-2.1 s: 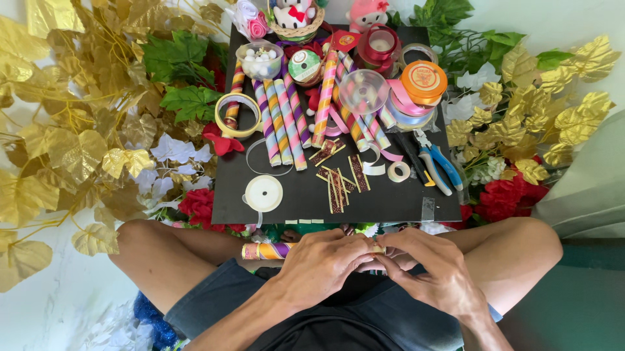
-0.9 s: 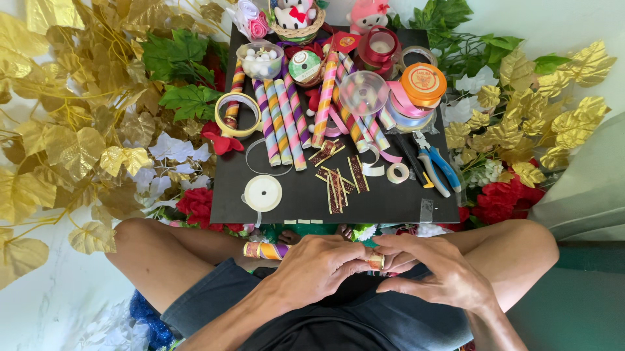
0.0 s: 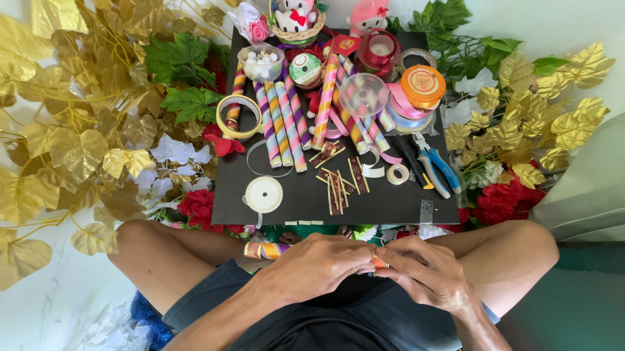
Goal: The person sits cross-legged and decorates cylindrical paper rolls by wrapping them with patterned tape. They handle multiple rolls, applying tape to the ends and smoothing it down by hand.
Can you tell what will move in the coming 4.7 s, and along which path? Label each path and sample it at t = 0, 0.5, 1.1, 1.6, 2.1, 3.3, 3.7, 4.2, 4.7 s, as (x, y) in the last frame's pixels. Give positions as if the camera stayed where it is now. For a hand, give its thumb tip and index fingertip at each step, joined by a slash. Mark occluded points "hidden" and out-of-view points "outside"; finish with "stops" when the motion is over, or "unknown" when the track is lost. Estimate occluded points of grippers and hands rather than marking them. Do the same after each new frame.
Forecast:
orange and purple striped paper roll: (314, 256) (310, 254) (314, 254) (324, 237) (319, 212) (312, 94) (315, 98) stops
pink and purple striped paper roll: (298, 113) (298, 113) (298, 113) (298, 113) (298, 113) (298, 113) (291, 101) (297, 115) (319, 246)
left hand: (367, 266)/(358, 267) (357, 268)/(357, 262) (365, 266)/(364, 251) (337, 209)/(345, 195) (299, 169)/(321, 155) (250, 204)/(262, 186) (257, 221)/(266, 203) (264, 216)/(272, 198) (312, 217)/(322, 199)
right hand: (381, 273)/(380, 248) (377, 274)/(384, 234) (375, 267)/(371, 248) (363, 251)/(356, 211) (340, 242)/(333, 244) (324, 121)/(327, 120) (307, 128)/(302, 132) (305, 132)/(312, 148) (325, 292)/(329, 292)

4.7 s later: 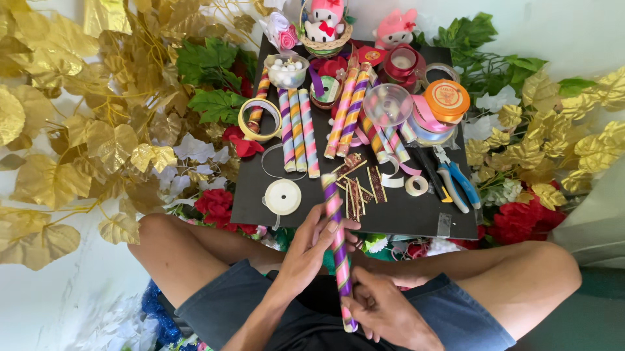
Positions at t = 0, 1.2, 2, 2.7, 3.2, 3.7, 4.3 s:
pink and purple striped paper roll: (340, 253) (313, 267) (319, 277) (324, 281) (342, 304) (352, 338) (335, 286)
maroon and gold patterned tape strip: (354, 198) (366, 204) (357, 241) (362, 252) (367, 290) (380, 329) (377, 273)
left hand: (336, 224)/(345, 207) (335, 226)/(345, 229) (342, 231)/(346, 258) (348, 234)/(342, 269) (370, 275)/(356, 312) (385, 313)/(413, 346) (381, 279)/(381, 288)
right hand: (340, 300)/(345, 300) (378, 213)/(374, 213) (364, 244)/(363, 253) (377, 248)/(372, 252) (388, 269)/(378, 267) (390, 295)/(382, 308) (384, 292)/(378, 256)

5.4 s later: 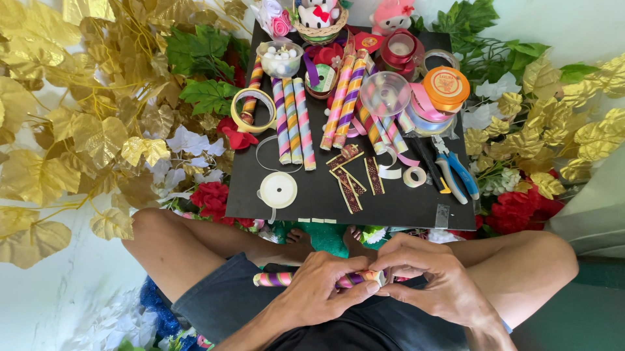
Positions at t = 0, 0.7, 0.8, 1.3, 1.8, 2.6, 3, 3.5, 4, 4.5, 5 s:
left hand: (376, 282)/(371, 284) (376, 279)/(383, 285) (377, 277)/(382, 286) (377, 278)/(359, 296) (377, 290)/(359, 291) (378, 274)/(372, 294) (372, 277)/(368, 294) (375, 277)/(379, 282) (376, 272)/(370, 290) (376, 274)/(367, 295) (375, 276)/(367, 300)

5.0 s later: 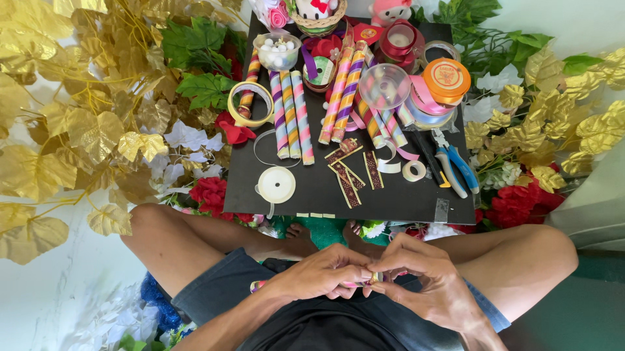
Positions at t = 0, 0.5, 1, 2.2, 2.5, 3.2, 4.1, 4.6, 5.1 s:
pink and purple striped paper roll: (317, 283) (323, 288) (323, 289) (344, 305) (345, 304) (348, 301) (334, 278) (334, 281) (332, 292)
maroon and gold patterned tape strip: (372, 278) (371, 282) (370, 284) (382, 285) (381, 287) (377, 287) (339, 230) (347, 244) (349, 252)
left hand: (373, 271)/(365, 295) (372, 278)/(368, 301) (370, 278)/(368, 305) (384, 276)/(390, 288) (376, 281)/(394, 293) (379, 283)/(378, 287) (337, 222)/(352, 228) (344, 237)/(357, 233) (344, 247)/(360, 249)
right hand: (370, 287)/(368, 267) (373, 291)/(372, 275) (375, 292)/(372, 275) (386, 288)/(374, 263) (384, 291)/(373, 271) (379, 286)/(373, 271) (359, 257)/(362, 243) (360, 239)/(350, 227) (357, 248)/(351, 240)

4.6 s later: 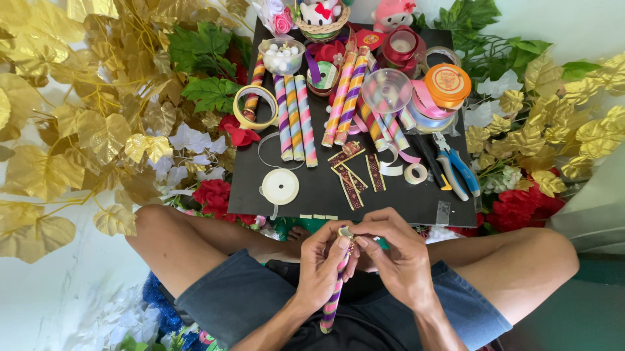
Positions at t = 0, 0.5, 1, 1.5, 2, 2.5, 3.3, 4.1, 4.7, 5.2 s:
pink and purple striped paper roll: (336, 280) (334, 291) (336, 292) (337, 295) (333, 292) (330, 292) (326, 284) (322, 283) stops
maroon and gold patterned tape strip: (349, 244) (351, 252) (353, 253) (355, 258) (344, 256) (342, 260) (327, 240) (321, 237) (320, 240) (322, 243)
left hand: (346, 237)/(359, 234) (346, 247)/(361, 249) (351, 248)/(363, 249) (354, 253)/(366, 250) (344, 251)/(355, 255) (341, 256)/(351, 258) (330, 236)/(341, 241) (322, 229)/(333, 229) (321, 234)/(331, 231) (323, 237)/(332, 232)
right hand: (362, 239)/(352, 228) (358, 248)/(353, 240) (360, 249)/(355, 241) (362, 253)/(362, 248) (362, 256)/(359, 253) (352, 266)/(351, 256) (347, 257)/(345, 241) (330, 257)/(326, 243) (328, 254)/(327, 244) (330, 250)/(327, 250)

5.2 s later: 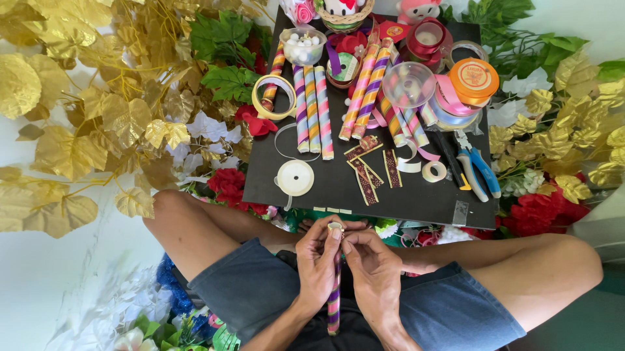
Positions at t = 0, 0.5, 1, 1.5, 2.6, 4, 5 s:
pink and purple striped paper roll: (334, 279) (336, 279) (333, 277) (336, 276) (342, 282) (354, 281) (350, 283)
maroon and gold patterned tape strip: (337, 235) (337, 236) (331, 233) (338, 231) (351, 238) (372, 240) (367, 241)
left hand: (338, 229)/(347, 225) (339, 232)/(348, 226) (331, 228)/(341, 232) (338, 225)/(348, 235) (352, 234)/(359, 235) (364, 238)/(382, 246) (365, 240)/(376, 241)
right hand: (344, 243)/(342, 243) (345, 242)/(344, 242) (356, 246)/(359, 232) (360, 227)/(354, 215) (355, 229)/(339, 227) (374, 242)/(364, 244) (366, 248)/(364, 240)

